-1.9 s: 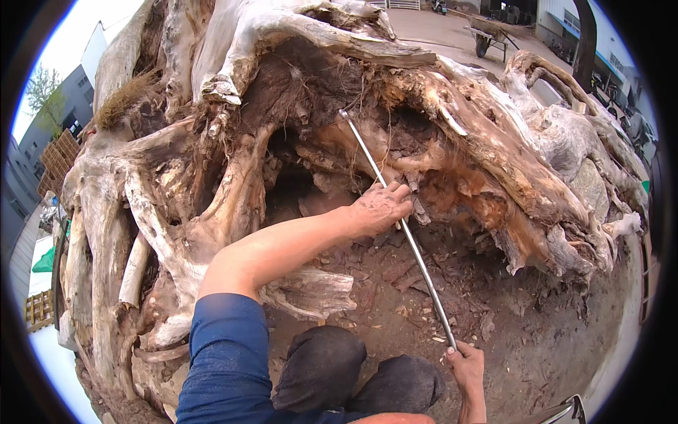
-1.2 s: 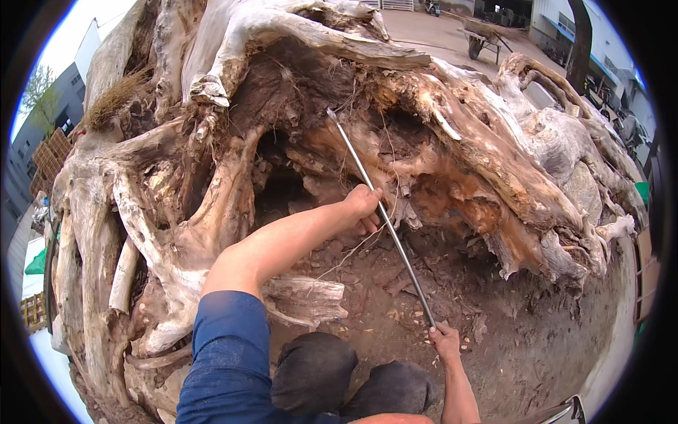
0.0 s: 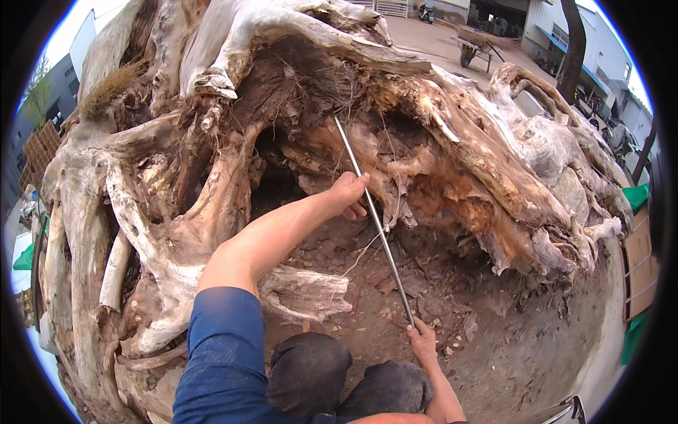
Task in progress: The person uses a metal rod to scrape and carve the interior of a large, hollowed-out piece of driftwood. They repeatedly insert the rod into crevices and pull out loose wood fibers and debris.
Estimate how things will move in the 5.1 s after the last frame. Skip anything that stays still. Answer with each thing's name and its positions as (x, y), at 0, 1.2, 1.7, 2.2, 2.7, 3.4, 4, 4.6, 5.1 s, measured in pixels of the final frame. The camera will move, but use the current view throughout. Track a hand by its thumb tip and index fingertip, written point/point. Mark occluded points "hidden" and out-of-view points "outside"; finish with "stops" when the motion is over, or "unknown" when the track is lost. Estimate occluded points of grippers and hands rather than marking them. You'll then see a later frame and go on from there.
long metal rod: (377, 223) (366, 220) (386, 237) (401, 233) (399, 213) (428, 252) (429, 253) (388, 209) (375, 206)
left hand: (368, 176)/(361, 189) (365, 172)/(363, 181) (384, 205)/(385, 213) (393, 180)/(394, 189) (398, 199)/(399, 210) (352, 93)/(329, 84) (363, 172)/(360, 165) (383, 179)/(387, 198) (369, 183)/(373, 194)
right hand: (408, 329)/(409, 319) (392, 325)/(395, 328) (426, 357)/(427, 360) (429, 369)/(422, 371) (424, 327)/(426, 334) (430, 360)/(433, 364) (429, 362)/(432, 367) (431, 312)/(428, 328) (421, 299)/(423, 310)

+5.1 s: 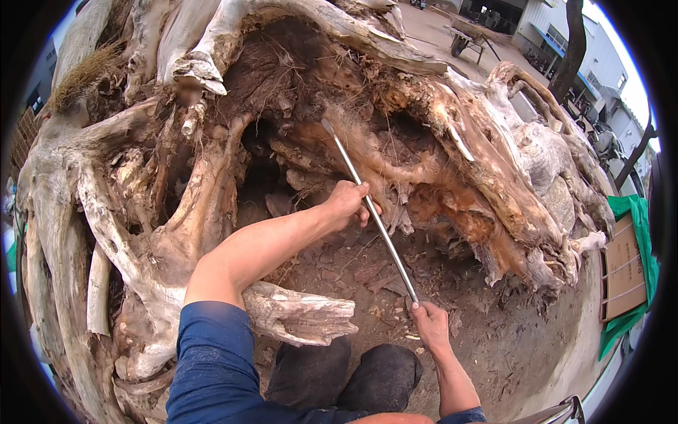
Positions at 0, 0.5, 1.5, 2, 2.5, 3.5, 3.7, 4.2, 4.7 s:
long metal rod: (372, 210) (363, 203) (343, 206) (348, 196) (378, 190) (348, 172) (346, 173) (344, 179) (374, 178)
left hand: (366, 185)/(370, 196) (358, 181)/(355, 192) (338, 184)/(336, 189) (348, 170)/(349, 179) (348, 129)/(354, 141) (348, 212)/(341, 205) (335, 264)/(318, 252) (317, 238)/(305, 233) (372, 156)/(378, 166)
right hand: (415, 305)/(416, 314) (406, 287)/(407, 292) (378, 286)/(377, 299) (380, 292)/(380, 300) (431, 305)/(431, 316) (386, 269)/(388, 277) (383, 268)/(385, 276) (385, 279)/(387, 287) (425, 273)/(431, 279)

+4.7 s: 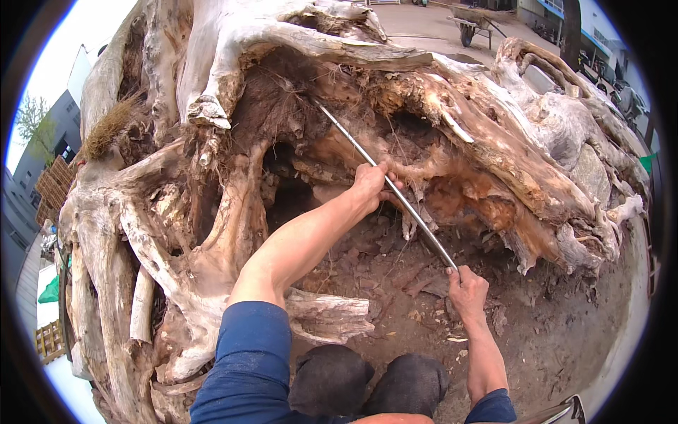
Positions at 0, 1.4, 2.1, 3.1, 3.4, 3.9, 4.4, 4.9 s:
long metal rod: (388, 182) (426, 175) (431, 121) (462, 124) (466, 141) (476, 124) (480, 130) hidden
left hand: (384, 162)/(391, 170) (416, 154)/(423, 162) (384, 115)/(395, 132) (418, 184)/(440, 211) (429, 141)/(449, 154) (417, 127)/(431, 125) (436, 138)/(451, 134) outside
right hand: (453, 271)/(461, 278) (525, 267)/(535, 274) (556, 166)/(571, 172) (575, 159)/(586, 156) (566, 171)/(577, 167) (561, 131)/(560, 126) (621, 132)/(623, 124) unknown

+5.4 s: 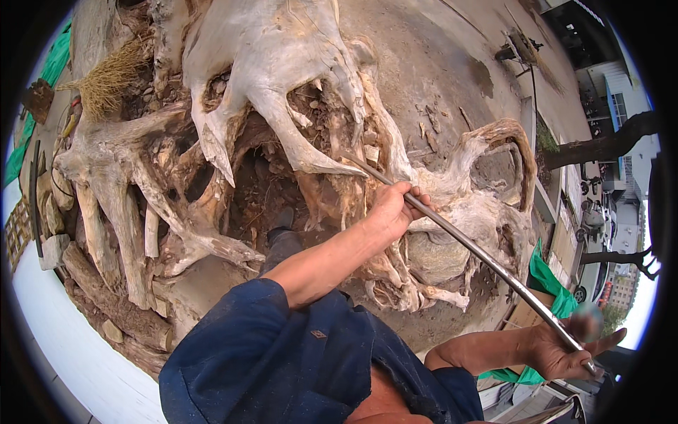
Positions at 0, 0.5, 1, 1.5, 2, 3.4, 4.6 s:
long metal rod: (450, 230) (408, 160) (350, 105) (403, 106) (348, 72) (398, 109) (441, 95)
left hand: (408, 183)/(412, 188) (368, 144)/(368, 146) (347, 125)/(348, 126) (367, 125)/(362, 121) (346, 109)/(343, 111) (371, 114)/(366, 117) (415, 91)/(412, 88)
right hand: (588, 367)/(609, 345) (618, 274)/(623, 158) unknown

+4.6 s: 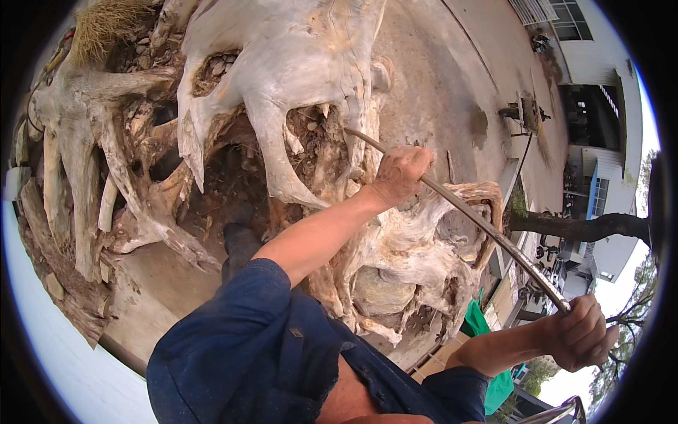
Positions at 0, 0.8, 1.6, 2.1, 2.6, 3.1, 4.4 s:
long metal rod: (458, 204) (463, 217) (451, 228) (440, 228) (469, 221) (425, 231) (413, 255)
left hand: (427, 166)/(426, 164) (418, 170)/(419, 172) (409, 188)/(416, 187) (391, 183)/(396, 181) (416, 172)/(420, 170) (367, 189)/(372, 185) (373, 179)/(379, 172)
right hand: (601, 346)/(591, 348) (562, 306)/(551, 306) (559, 307)/(549, 307) (548, 310)/(535, 309) (579, 312)/(567, 312) (532, 284)/(522, 284) (468, 329)/(469, 314)

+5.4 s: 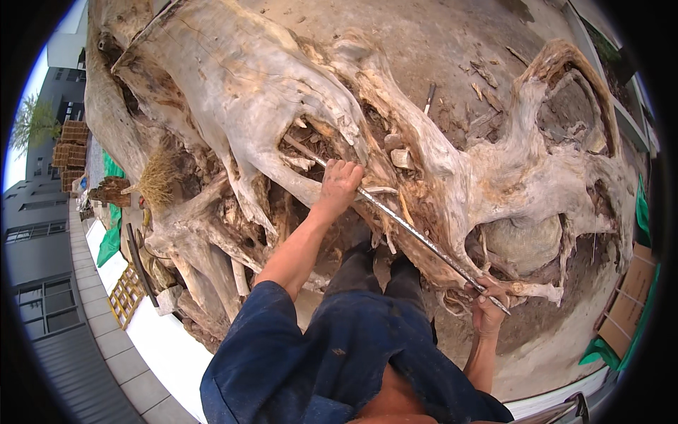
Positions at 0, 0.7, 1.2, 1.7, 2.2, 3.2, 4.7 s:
long metal rod: (394, 217) (399, 221) (393, 217) (400, 207) (374, 163) (252, 43) (226, 78)
left hand: (353, 177)/(360, 174) (361, 184)/(366, 180) (356, 178)/(359, 174) (341, 153)/(343, 146) (315, 121)/(312, 120) (272, 94)/(272, 92) (257, 91)/(261, 86)
right hand: (480, 300)/(485, 295) (499, 309)/(503, 302) (480, 300)/(485, 295) (497, 309)/(505, 307) (452, 351)/(465, 345) unknown

